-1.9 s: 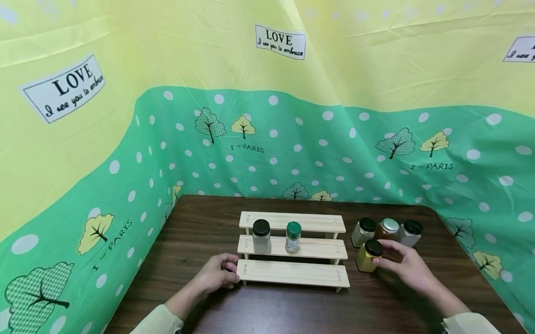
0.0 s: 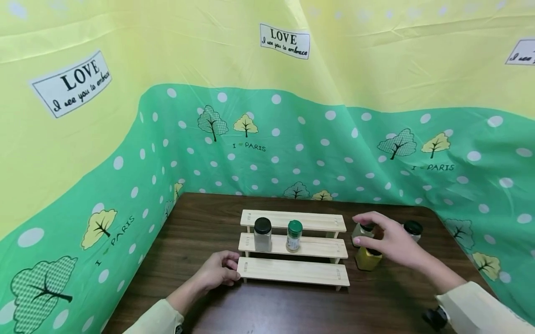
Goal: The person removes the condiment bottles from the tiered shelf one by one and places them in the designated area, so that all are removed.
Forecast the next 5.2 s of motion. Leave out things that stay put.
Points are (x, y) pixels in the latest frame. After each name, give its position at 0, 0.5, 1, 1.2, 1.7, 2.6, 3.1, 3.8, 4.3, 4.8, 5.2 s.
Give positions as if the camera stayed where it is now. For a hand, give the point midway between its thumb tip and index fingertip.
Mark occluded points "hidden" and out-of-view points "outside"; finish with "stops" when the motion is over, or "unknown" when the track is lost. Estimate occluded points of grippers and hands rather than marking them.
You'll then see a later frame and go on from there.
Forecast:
small green-capped spice bottle: (294, 236) (294, 236) (294, 236) (294, 236) (294, 236) (299, 236) (321, 229) (377, 223) (402, 231) (396, 252) (395, 256)
right hand: (362, 230) (322, 231) (308, 235) (306, 235) (303, 233) (308, 233) (332, 227) (393, 218) (417, 230) (410, 249) (409, 255)

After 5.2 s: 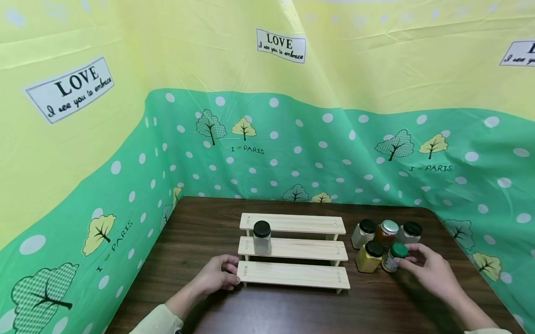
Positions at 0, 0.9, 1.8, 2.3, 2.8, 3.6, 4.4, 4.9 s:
right hand: (409, 255) (409, 255) (389, 231) (337, 222) (301, 228) (270, 233) stops

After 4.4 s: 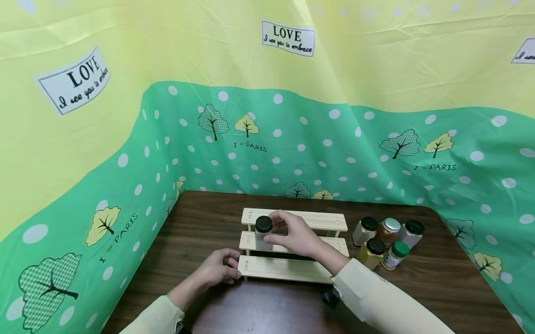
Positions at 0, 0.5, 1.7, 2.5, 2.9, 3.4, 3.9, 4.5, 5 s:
black-lidded jar of grayish-white powder: (264, 234) (264, 234) (299, 226) (360, 221) (392, 223) (422, 233) (429, 244) (421, 256) (419, 257)
right hand: (272, 231) (272, 232) (310, 224) (378, 216) (410, 219) (444, 229) (447, 240) (438, 252) (437, 253)

